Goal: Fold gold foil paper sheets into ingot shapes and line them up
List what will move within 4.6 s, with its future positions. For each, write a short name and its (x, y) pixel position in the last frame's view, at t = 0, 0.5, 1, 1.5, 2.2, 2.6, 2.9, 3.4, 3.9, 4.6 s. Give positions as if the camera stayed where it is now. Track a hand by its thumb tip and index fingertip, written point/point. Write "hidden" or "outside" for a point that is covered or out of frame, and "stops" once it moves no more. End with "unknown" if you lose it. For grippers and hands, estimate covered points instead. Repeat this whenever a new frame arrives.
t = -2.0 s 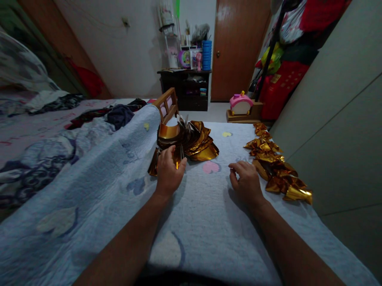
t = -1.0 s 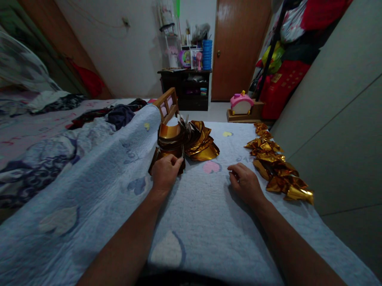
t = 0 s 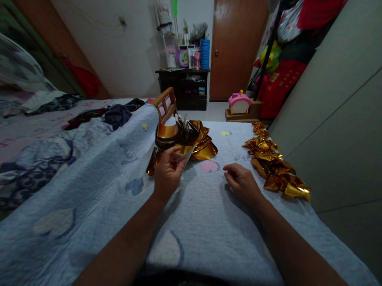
gold foil paper sheet: (183, 154) (224, 176) (223, 175) (217, 187) (211, 178) (214, 183) (214, 181) (215, 182) (215, 183) (215, 186)
left hand: (185, 160)/(180, 149) (212, 189)/(217, 193) (216, 192)/(221, 184) (210, 176)/(214, 170) (210, 175)/(210, 170) (211, 175)/(216, 172) (210, 175)/(215, 171) (213, 180)/(214, 176) (210, 175)/(208, 179) (211, 176)/(208, 182)
right hand: (226, 174)/(223, 172) (225, 170)/(224, 165) (230, 168)/(227, 166) (222, 196)/(216, 193) (222, 182)/(222, 185) (218, 180)/(224, 180) (219, 177)/(225, 178) (220, 177)/(221, 172) (219, 177)/(223, 182) (221, 176)/(222, 181)

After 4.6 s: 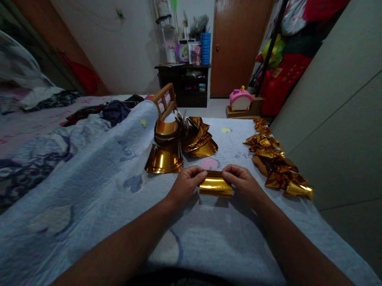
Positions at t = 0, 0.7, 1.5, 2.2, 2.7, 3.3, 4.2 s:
left hand: (210, 174)/(207, 180) (209, 173)/(206, 177) (203, 178)/(202, 181) (205, 179)/(209, 182) (212, 187)/(211, 183) (212, 196)/(210, 183) (206, 198)/(211, 183)
right hand: (221, 173)/(223, 179) (221, 175)/(222, 179) (219, 178)/(220, 171) (221, 177)/(221, 172) (219, 178)/(214, 182) (213, 189)/(215, 183) (221, 194)/(216, 170)

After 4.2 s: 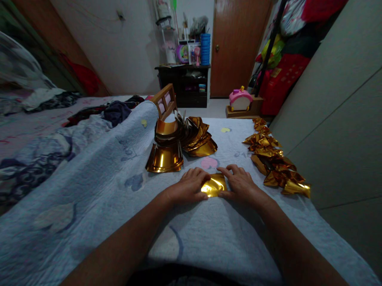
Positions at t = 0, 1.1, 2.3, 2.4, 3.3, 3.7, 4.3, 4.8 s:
gold foil paper sheet: (213, 186) (212, 185) (212, 175) (209, 172) (211, 179) stops
left hand: (206, 196)/(210, 182) (210, 200)/(211, 187) (204, 177)/(204, 182) (203, 175)/(203, 178) (205, 186)/(206, 189) (205, 187)/(208, 189) (205, 182)/(205, 185) (204, 181)/(203, 184)
right hand: (220, 193)/(216, 169) (218, 193)/(216, 190) (225, 180)/(225, 182) (225, 180)/(222, 174) (219, 185)/(216, 187) (218, 186)/(215, 190) (217, 181)/(219, 187) (218, 180)/(219, 184)

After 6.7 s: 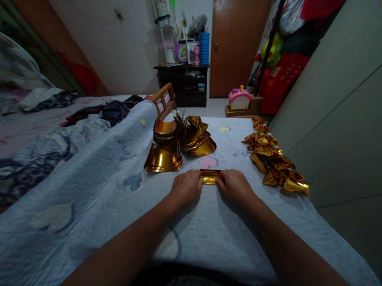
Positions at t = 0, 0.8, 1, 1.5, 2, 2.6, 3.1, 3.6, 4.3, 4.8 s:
left hand: (202, 179)/(200, 180) (204, 179)/(204, 178) (209, 186)/(209, 185) (208, 192)/(210, 192) (205, 183)/(206, 185) (202, 179)/(202, 178) (200, 180)/(202, 178) (198, 180)/(202, 179) (201, 181)/(202, 163) (205, 180)/(206, 169)
right hand: (218, 179)/(220, 182) (220, 178)/(221, 178) (219, 178)/(220, 179) (226, 176)/(219, 177) (213, 178)/(212, 180) (207, 178)/(209, 177) (214, 181)/(212, 164) (224, 181)/(217, 162) (218, 180)/(218, 176) (225, 181)/(221, 177)

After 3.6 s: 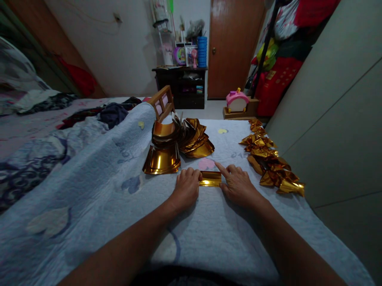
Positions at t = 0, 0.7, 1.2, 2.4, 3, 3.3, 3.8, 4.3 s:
gold foil paper sheet: (209, 179) (209, 179) (211, 177) (217, 174) (206, 164) (207, 173) stops
left hand: (196, 182)/(201, 181) (199, 183)/(200, 165) (203, 182)/(204, 170) (207, 175)/(199, 178) (212, 173)/(213, 169) (205, 167)/(206, 166) stops
right hand: (222, 183)/(215, 163) (216, 182)/(216, 178) (223, 183)/(219, 179) (220, 171)/(224, 173) (209, 187)/(207, 177) (226, 172)/(221, 165) (215, 186)/(210, 175) (212, 191)/(208, 181)

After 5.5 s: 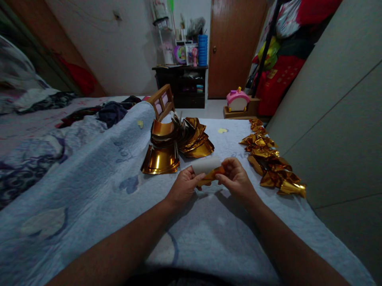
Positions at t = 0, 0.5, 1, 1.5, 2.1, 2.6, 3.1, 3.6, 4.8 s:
left hand: (209, 173)/(209, 167) (208, 172)/(210, 167) (212, 178)/(209, 168) (213, 178)/(212, 172) (214, 179)/(213, 171) (212, 180)/(212, 172) (212, 181)/(212, 173) (209, 175)/(209, 169) (204, 175)/(199, 183)
right hand: (215, 176)/(221, 165) (218, 174)/(219, 173) (217, 174)/(218, 173) (218, 174)/(219, 174) (217, 175)/(220, 175) (218, 176)/(220, 177) (217, 177)/(220, 177) (216, 175)/(213, 170) (212, 175)/(208, 168)

